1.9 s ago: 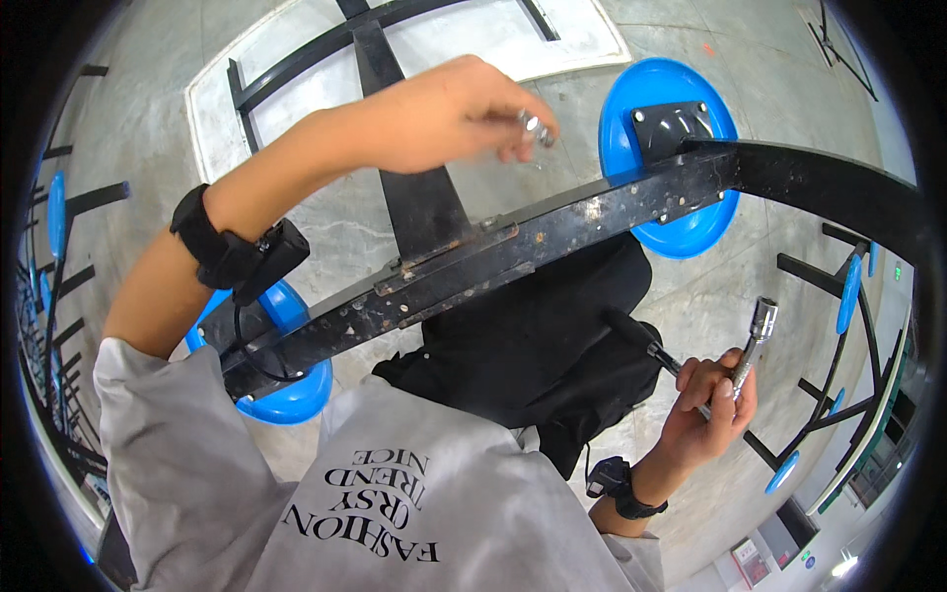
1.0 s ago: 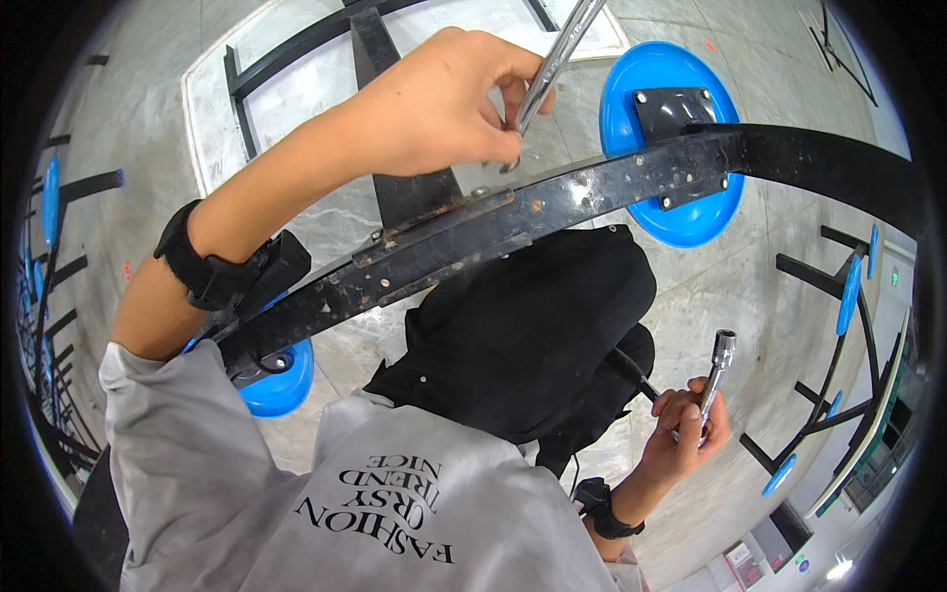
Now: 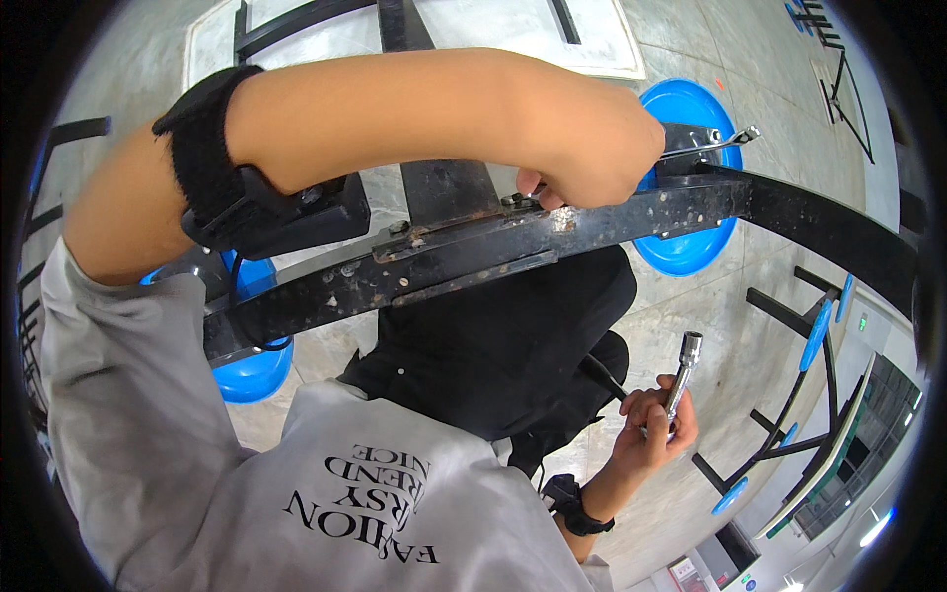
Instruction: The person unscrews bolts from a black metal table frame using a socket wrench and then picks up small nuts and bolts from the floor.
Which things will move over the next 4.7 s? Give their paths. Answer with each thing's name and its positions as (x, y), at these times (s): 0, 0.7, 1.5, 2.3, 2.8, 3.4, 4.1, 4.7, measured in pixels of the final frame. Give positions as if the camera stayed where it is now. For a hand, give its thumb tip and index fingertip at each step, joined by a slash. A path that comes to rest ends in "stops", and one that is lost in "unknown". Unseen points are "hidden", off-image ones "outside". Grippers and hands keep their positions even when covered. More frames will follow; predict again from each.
silver combination wrench: (675, 152) (660, 188) (721, 271) (736, 316) (741, 301) (758, 342) (742, 316) (755, 312)
ratchet socket wrench with black grip: (653, 422) (653, 421) (669, 477) (638, 442) (612, 416) (621, 435) (609, 428) (613, 426)
left hand: (606, 182)/(560, 178) (624, 198)/(568, 192) (684, 319)/(670, 270) (702, 346)/(687, 327) (717, 333)/(704, 304) (727, 374)/(711, 355) (713, 348)/(691, 324) (722, 344)/(694, 324)
right hand: (664, 406)/(663, 376) (663, 397)/(661, 369) (658, 473)/(660, 452) (634, 444)/(633, 431) (612, 418)/(616, 409) (614, 443)/(611, 427) (604, 431)/(600, 413) (607, 429)/(611, 410)

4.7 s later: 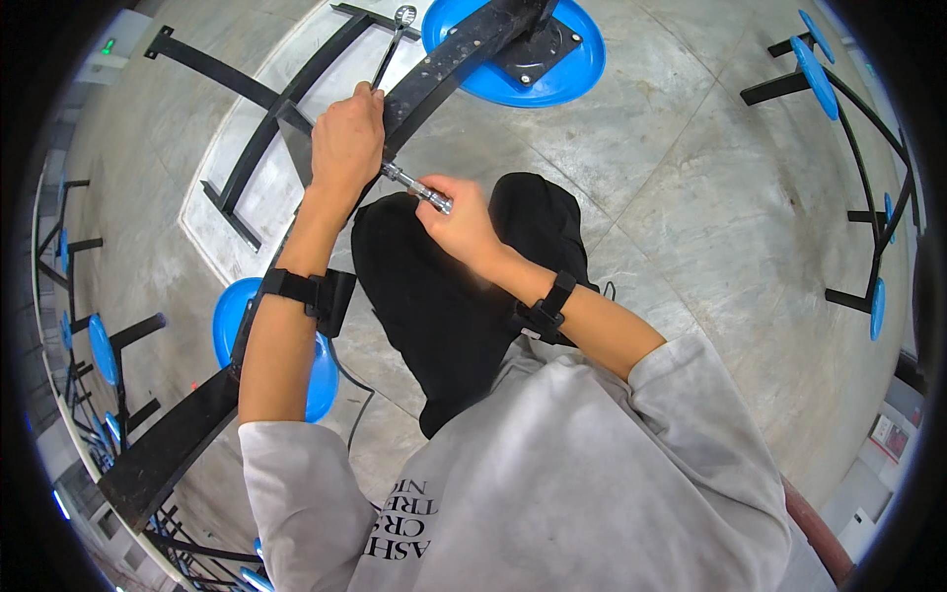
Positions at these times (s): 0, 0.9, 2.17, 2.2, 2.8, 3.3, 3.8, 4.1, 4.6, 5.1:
silver combination wrench: (385, 64) (374, 72) (343, 63) (338, 60) (360, 50) (358, 62) (363, 59) (356, 65) (365, 64) (365, 67)
ratchet socket wrench with black grip: (440, 203) (433, 221) (421, 229) (420, 230) (427, 219) (427, 244) (444, 234) (447, 229) stops
left hand: (383, 94)/(368, 107) (374, 108)/(358, 119) (350, 92)/(362, 87) (354, 84)/(369, 76) (389, 48)/(413, 61) (383, 76)/(402, 96) (385, 62)/(412, 82) (392, 66)/(414, 86) (392, 69)/(410, 84) (386, 68)/(407, 79)
right hand: (426, 205)/(418, 191) (427, 229)/(416, 215) (414, 236)/(404, 211) (415, 236)/(405, 212) (428, 233)/(417, 213) (426, 258)/(422, 244) (428, 238)/(408, 222) (429, 234)/(410, 217) (422, 241)/(402, 226) (421, 232)/(402, 220)

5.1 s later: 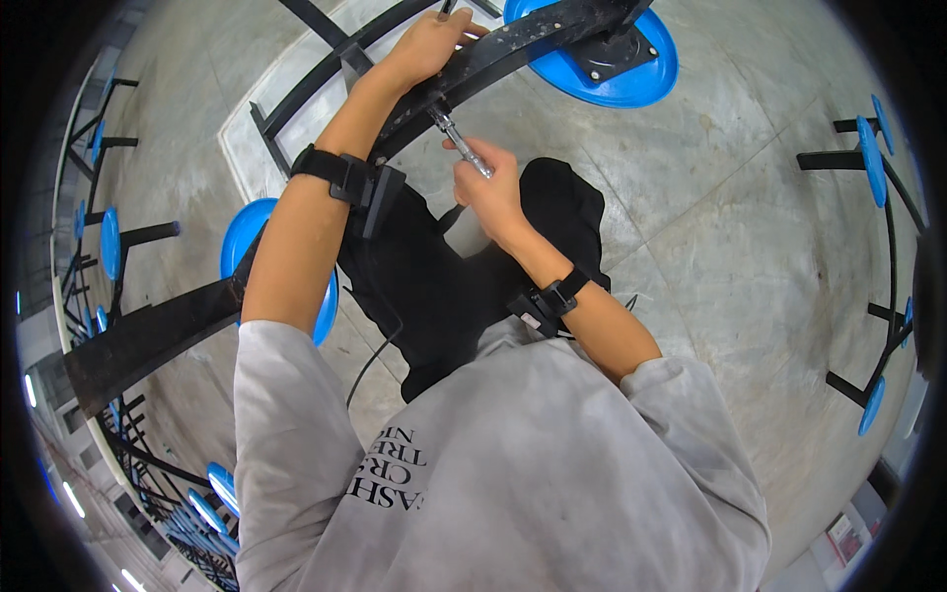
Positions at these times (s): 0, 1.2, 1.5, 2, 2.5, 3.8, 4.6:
silver combination wrench: (447, 7) (478, 5) outside (508, 9) hidden (486, 20) (516, 11)
ratchet socket wrench with black grip: (481, 170) (482, 165) (493, 172) (499, 178) (490, 188) (488, 171) (491, 154)
left hand: (468, 11)/(482, 30) (487, 13)/(473, 37) (506, 15)/(484, 37) (532, 27)/(505, 39) (516, 29)/(489, 48) (505, 33)/(491, 39) (531, 23)/(487, 43)
right hand: (460, 170)/(445, 154) (472, 167)/(464, 142) (476, 161)/(457, 141) (483, 159)/(466, 142) (480, 165)/(464, 151) (472, 163)/(455, 148) (482, 151)/(479, 127)

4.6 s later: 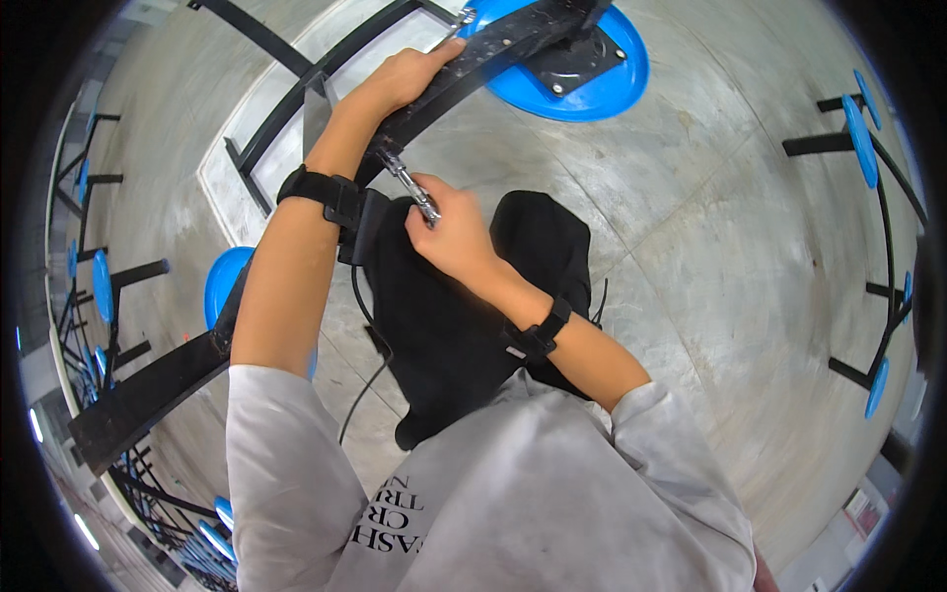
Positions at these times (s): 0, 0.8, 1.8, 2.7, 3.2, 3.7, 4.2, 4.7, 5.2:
silver combination wrench: (448, 36) (426, 43) (422, 52) hidden hidden hidden (437, 62) stops
ratchet socket wrench with black grip: (429, 213) (421, 210) (400, 247) (400, 262) (417, 282) (420, 254) (424, 230) (443, 283) (428, 269)
left hand: (462, 49)/(424, 76) (438, 51)/(421, 79) (432, 65)/(421, 91) (425, 89)/(418, 97) unknown
right hand: (418, 212)/(413, 184) (402, 209)/(400, 208) (396, 207)/(380, 200) (390, 234)/(378, 226) (417, 235)/(414, 232) (414, 219)/(411, 218) (427, 237)/(421, 220) (425, 259)/(417, 260) (422, 232)/(405, 229)

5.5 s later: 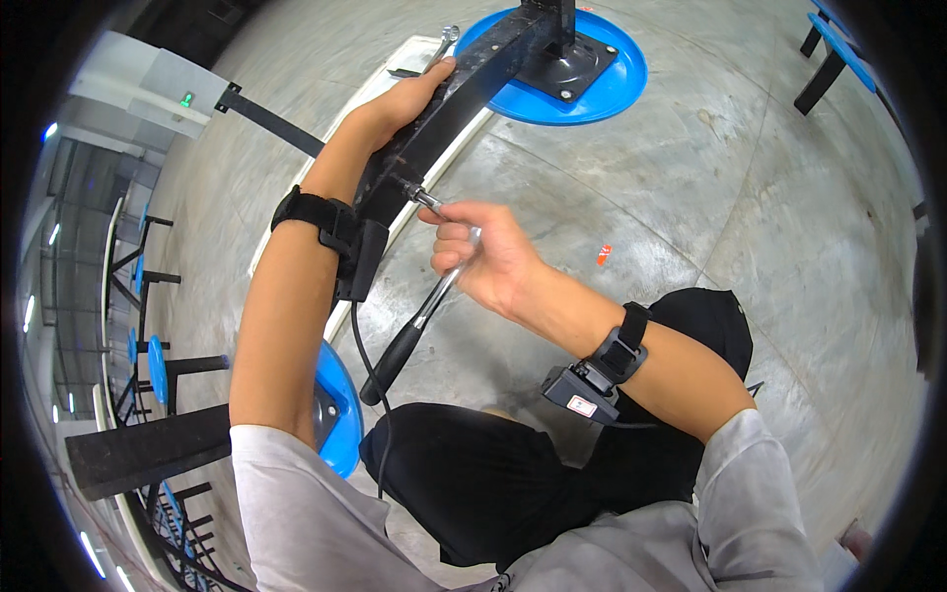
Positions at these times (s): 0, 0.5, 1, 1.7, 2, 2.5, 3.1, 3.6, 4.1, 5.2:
ratchet socket wrench with black grip: (459, 263) (467, 237) (480, 278) (456, 274) (459, 256) (495, 269) (458, 281) (459, 274) (458, 271) (481, 279)
right hand: (444, 208)/(427, 216) (471, 243)/(466, 232) (455, 226)/(443, 233) (440, 222)/(425, 226) (441, 247)/(436, 244) (459, 254)/(455, 253) (437, 229)/(427, 234) (447, 218)/(427, 227) (445, 219)/(430, 226) (452, 237)/(456, 252)

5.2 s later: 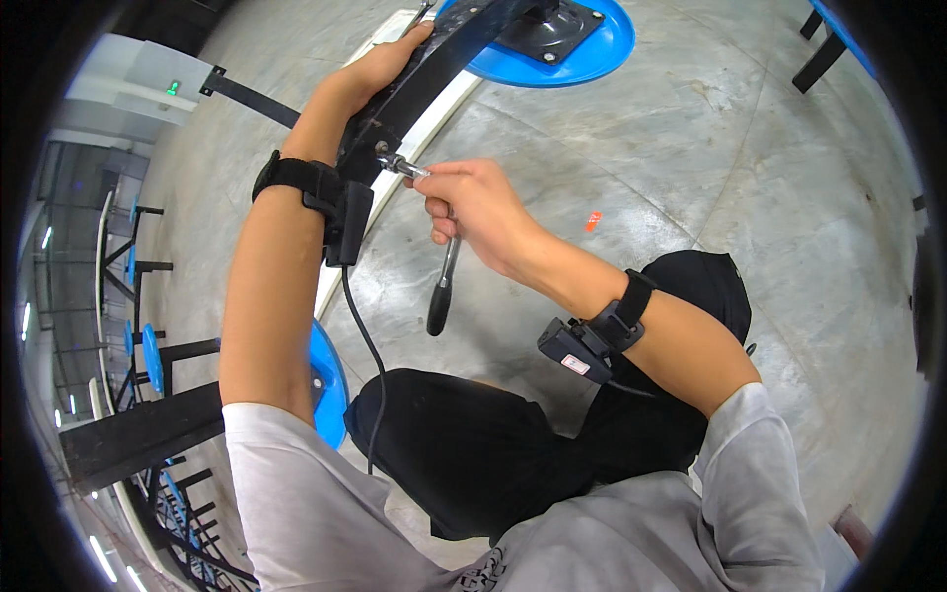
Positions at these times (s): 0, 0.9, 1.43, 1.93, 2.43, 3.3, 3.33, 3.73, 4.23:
ratchet socket wrench with black grip: (453, 229) (444, 205) (449, 219) (431, 170) (467, 208) (441, 218) (449, 211) (458, 198) (454, 220)
right hand: (422, 187)/(425, 202) (446, 207)/(451, 208) (419, 181)/(417, 196) (443, 188)/(442, 178) (434, 190)/(433, 195) (423, 164)/(413, 169) (424, 164)/(414, 168) (454, 208)/(456, 205) (421, 181)/(416, 192)

